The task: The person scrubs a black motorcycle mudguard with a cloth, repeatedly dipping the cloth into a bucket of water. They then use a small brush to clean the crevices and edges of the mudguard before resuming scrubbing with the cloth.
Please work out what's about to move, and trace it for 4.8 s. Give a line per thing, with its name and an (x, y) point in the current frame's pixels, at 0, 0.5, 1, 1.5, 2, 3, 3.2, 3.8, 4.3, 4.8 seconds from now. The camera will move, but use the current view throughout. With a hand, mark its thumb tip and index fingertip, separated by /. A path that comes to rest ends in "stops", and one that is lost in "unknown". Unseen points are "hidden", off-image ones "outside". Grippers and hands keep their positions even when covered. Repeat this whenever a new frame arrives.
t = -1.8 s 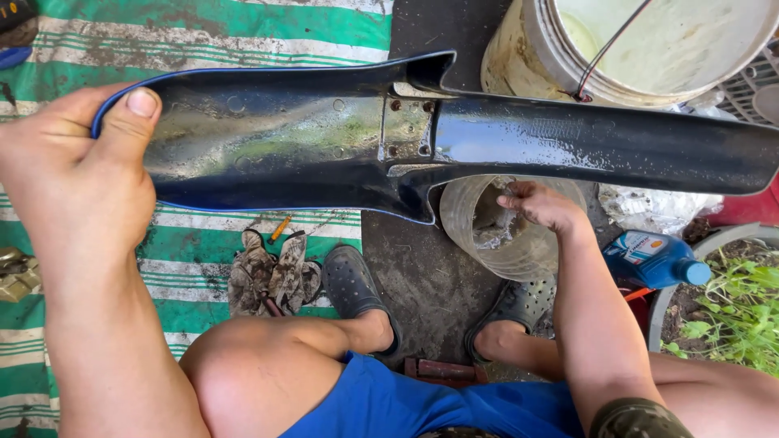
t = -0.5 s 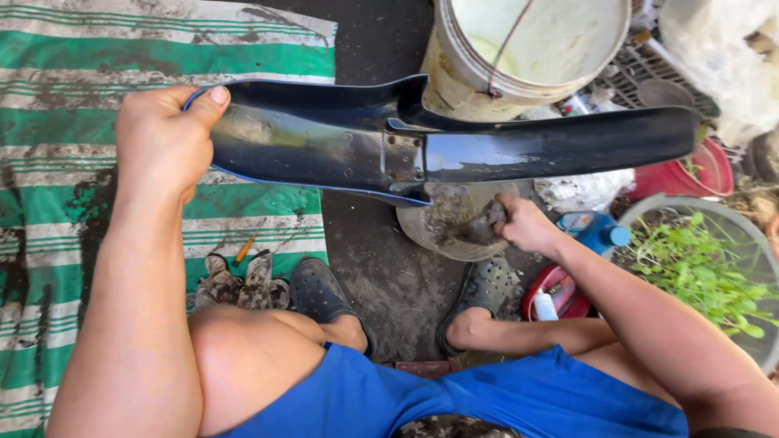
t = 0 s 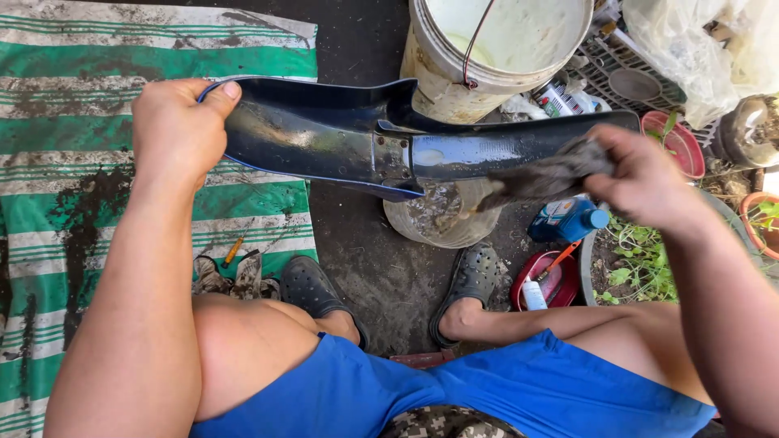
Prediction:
black motorcycle mudguard: (414, 152) (434, 179) (448, 170) (443, 165) (438, 157) (447, 163) stops
dirty gray cloth: (557, 174) (534, 191) (472, 191) (494, 191) (454, 184) (471, 187) (484, 192) (464, 190) (455, 183) (440, 173)
left hand: (235, 84)/(225, 114) (307, 109)/(298, 133) (304, 118)/(333, 104) (299, 112)/(329, 99) (308, 107)/(335, 98) (316, 110)/(335, 83) (317, 108)/(337, 83) (324, 113)/(342, 87) (340, 116)/(354, 91) (338, 125)/(350, 99)
right hand: (591, 188)/(582, 172) (572, 201)/(577, 198) (489, 195)/(500, 185) (546, 192)/(544, 178) (474, 178)/(479, 169) (486, 183)/(497, 168) (507, 190)/(501, 172) (470, 185)/(489, 171) (461, 184)/(475, 163) (454, 165)/(467, 155)

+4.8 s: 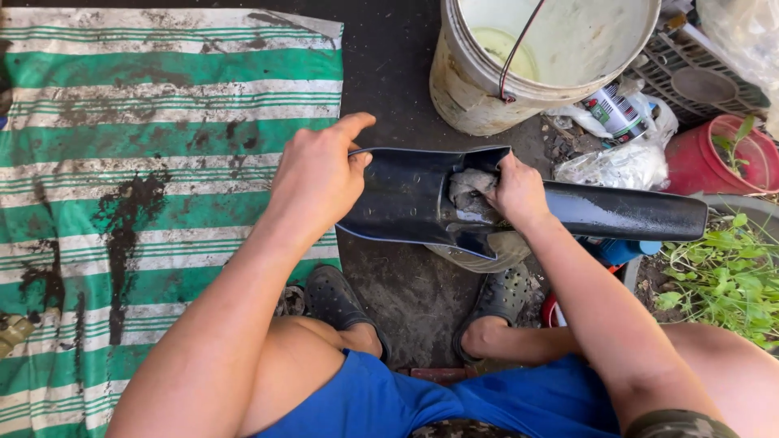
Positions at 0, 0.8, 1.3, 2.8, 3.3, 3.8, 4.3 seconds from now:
black motorcycle mudguard: (475, 202) (482, 206) (489, 213) (501, 223) (505, 216) (511, 212) (520, 215)
dirty gray cloth: (470, 189) (466, 179) (489, 172) (519, 214) (476, 194) (462, 198) (463, 204)
left hand: (360, 160)/(373, 129) (370, 169)/(384, 140) (374, 175)/(386, 140) (370, 181)/(380, 161) (383, 186)/(393, 175) (385, 184)/(396, 177) (389, 184)/(402, 176)
right hand: (486, 181)/(500, 170) (475, 179)/(503, 158) (513, 165)/(511, 144) (511, 210)/(520, 220) (452, 229)/(477, 218) (439, 227)/(470, 212) (435, 235)/(462, 208)

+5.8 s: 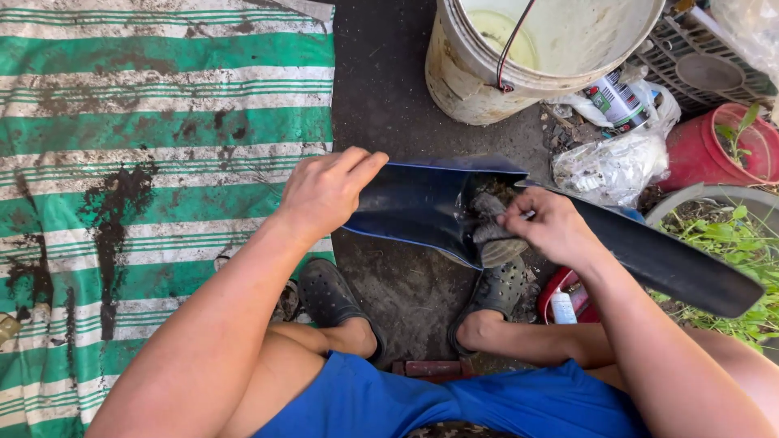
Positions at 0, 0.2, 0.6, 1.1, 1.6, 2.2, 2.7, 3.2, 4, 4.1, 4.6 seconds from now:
black motorcycle mudguard: (505, 215) (507, 209) (500, 211) (500, 200) (497, 206) (502, 213) stops
dirty gray cloth: (492, 224) (482, 214) (461, 221) (409, 201) (367, 201) (450, 207) (438, 224) (441, 225) (495, 202) (485, 203) (466, 216)
left hand: (363, 168)/(383, 158) (360, 159)/(382, 151) (358, 157)/(380, 149) (359, 152)/(381, 146) (364, 149)/(382, 142) (368, 153)/(387, 148) (367, 151)/(385, 146) (366, 147)/(383, 142) (357, 150)/(382, 139) (366, 145)/(382, 142) (369, 145)/(380, 142)
right hand: (503, 223)/(501, 224) (492, 245)/(491, 220) (471, 250)/(440, 230) (405, 256)/(384, 221) (361, 215)/(354, 202) (473, 219)/(476, 208) (478, 272)/(460, 250) (467, 283)/(468, 258) (512, 249)/(532, 207) (498, 255)/(512, 209) (487, 277)/(473, 239)

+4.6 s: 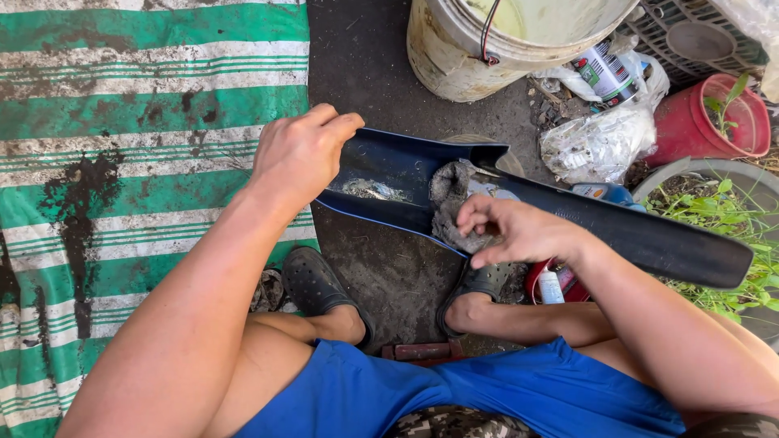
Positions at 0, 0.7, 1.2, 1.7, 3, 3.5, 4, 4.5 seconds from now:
dirty gray cloth: (454, 201) (449, 205) (451, 208) (452, 210) (470, 180) (463, 187) (449, 193) (453, 197)
left hand: (348, 128)/(360, 125) (349, 128)/(359, 125) (350, 129)/(361, 126) (354, 128)/(362, 125) (341, 125)/(360, 117) (329, 130)/(354, 125) (332, 131)/(352, 125) (336, 131)/(353, 126)
right hand: (476, 264)/(461, 225) (453, 261)/(464, 253) (459, 260)/(464, 255) (471, 264)/(468, 257) (509, 214)/(510, 202) (469, 233)/(464, 216) (448, 250)/(450, 254) (472, 248)/(462, 228)

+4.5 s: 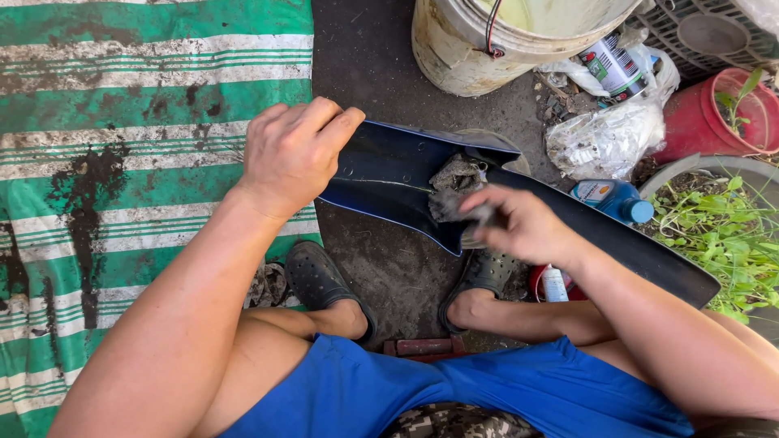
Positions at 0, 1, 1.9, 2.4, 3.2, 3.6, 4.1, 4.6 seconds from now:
black motorcycle mudguard: (481, 196) (487, 192) (501, 198) (498, 195) (499, 195) (495, 197) (492, 199) (487, 200)
dirty gray cloth: (458, 191) (459, 173) (475, 180) (464, 181) (474, 188) (470, 185) (465, 191) (461, 191)
left hand: (340, 122)/(356, 117) (345, 122)/(361, 117) (354, 129)/(368, 124) stops
right hand: (475, 242)/(466, 222) (444, 220)/(445, 222) (466, 214)/(461, 206) (455, 203)/(452, 189) (505, 211)/(506, 210) (469, 204)/(463, 197) (475, 226)/(458, 207) (455, 224)/(444, 213)

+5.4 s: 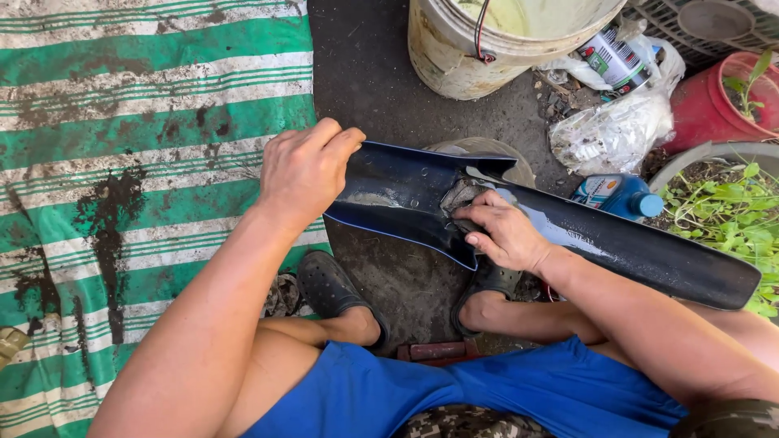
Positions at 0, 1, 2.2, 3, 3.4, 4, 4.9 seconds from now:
black motorcycle mudguard: (489, 209) (487, 201) (495, 205) (502, 201) (514, 208) (503, 205) (507, 210)
dirty gray cloth: (463, 201) (458, 193) (515, 213) (475, 207) (492, 207) (494, 205) (527, 210)
left hand: (358, 143)/(359, 140) (356, 138)/(351, 120) (354, 138)/(351, 121) (353, 132)/(334, 121) (348, 139)/(343, 124) (356, 146)/(352, 128) (344, 148)/(316, 124)
right hand: (472, 237)/(456, 216) (469, 210)/(472, 206) (578, 211)/(566, 212) (505, 211)/(478, 193) (515, 215)/(523, 216) (507, 211)/(489, 199) (574, 213)/(587, 173)

